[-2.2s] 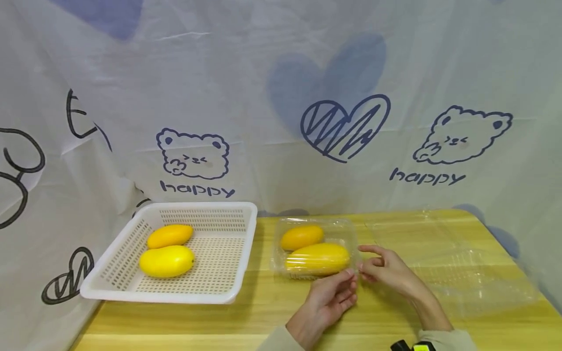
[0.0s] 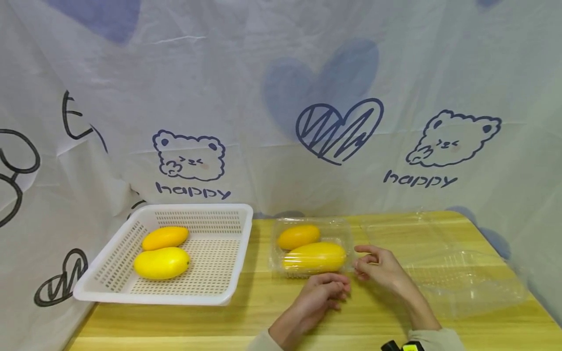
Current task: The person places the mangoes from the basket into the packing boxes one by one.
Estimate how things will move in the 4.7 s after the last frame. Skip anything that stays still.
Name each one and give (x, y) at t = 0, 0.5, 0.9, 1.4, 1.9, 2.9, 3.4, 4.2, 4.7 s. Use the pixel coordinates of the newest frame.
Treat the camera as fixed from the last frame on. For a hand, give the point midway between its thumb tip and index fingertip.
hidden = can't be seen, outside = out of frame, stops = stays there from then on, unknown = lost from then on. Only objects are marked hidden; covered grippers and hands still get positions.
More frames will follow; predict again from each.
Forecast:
clear plastic box with two mangoes: (311, 247) (312, 247) (313, 247) (313, 246) (314, 246) (320, 245) (322, 244) stops
left hand: (344, 278) (333, 268) (304, 247) (274, 234) (271, 234) (277, 242) (281, 244) stops
right hand: (349, 252) (349, 252) (349, 252) (349, 252) (351, 251) (356, 244) (351, 238) (300, 271) (292, 266)

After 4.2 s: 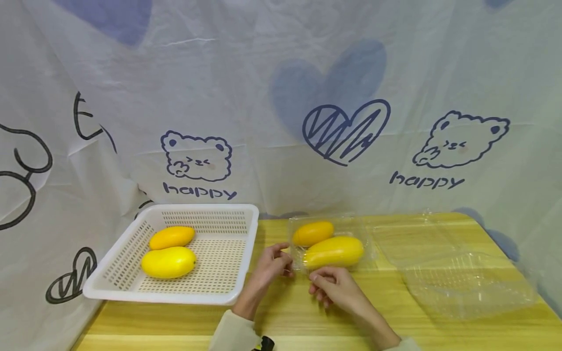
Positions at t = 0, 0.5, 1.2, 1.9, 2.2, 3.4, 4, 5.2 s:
right hand: (306, 272) (297, 266) (293, 260) (292, 260) (292, 261) (305, 269) (356, 247) (467, 239)

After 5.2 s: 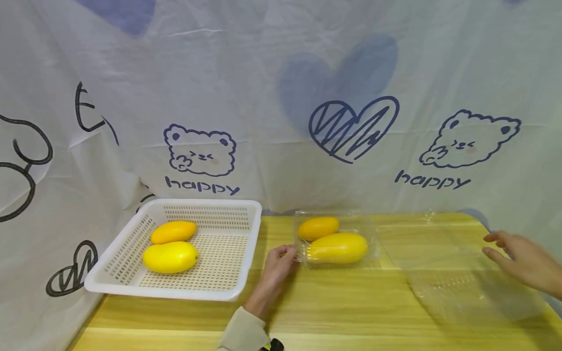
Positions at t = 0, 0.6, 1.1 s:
open clear plastic clamshell box: (453, 270) (453, 279) (452, 287)

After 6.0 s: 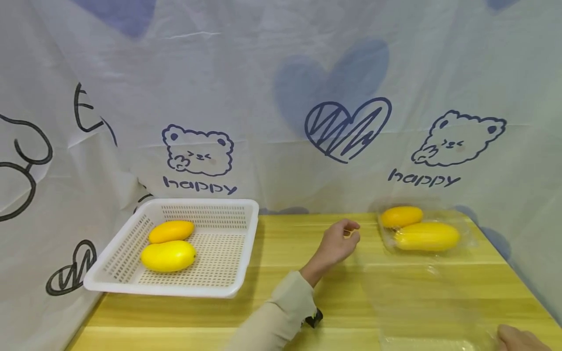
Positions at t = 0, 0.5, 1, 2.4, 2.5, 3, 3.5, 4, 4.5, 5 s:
open clear plastic clamshell box: hidden hidden (356, 300) (331, 268) (331, 265) stops
large yellow mango: (168, 256) (168, 256) (168, 256) (168, 256) (168, 256) (168, 256) (172, 253) (170, 259) (168, 257) (168, 245)
left hand: (355, 229) (331, 222) (283, 206) (197, 226) (195, 229) (190, 247) (186, 251) (185, 256) (185, 251) (186, 237)

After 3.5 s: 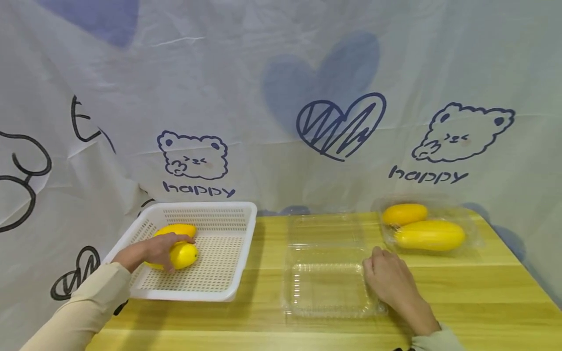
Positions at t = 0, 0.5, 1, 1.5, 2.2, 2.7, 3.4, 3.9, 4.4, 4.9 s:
large yellow mango: (172, 256) (170, 262) (169, 260) (167, 249) (172, 231) (176, 229) (172, 218) (170, 222) (183, 223) (191, 227)
left hand: (186, 254) (185, 259) (185, 254) (185, 240) (185, 222) (186, 219) (177, 207) (169, 203) (178, 200) (186, 203)

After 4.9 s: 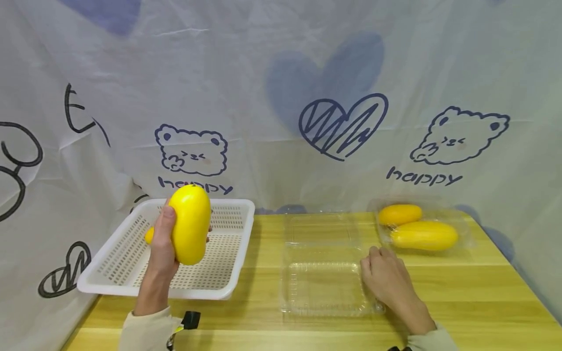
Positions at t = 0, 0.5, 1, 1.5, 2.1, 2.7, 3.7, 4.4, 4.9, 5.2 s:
large yellow mango: (190, 223) (204, 224) (211, 227) (225, 228) (246, 233) (255, 235) (286, 234) (318, 256) (326, 271) (329, 282)
left hand: (185, 199) (202, 203) (202, 201) (213, 204) (238, 221) (252, 227) (280, 230) (307, 247) (315, 257) (318, 266)

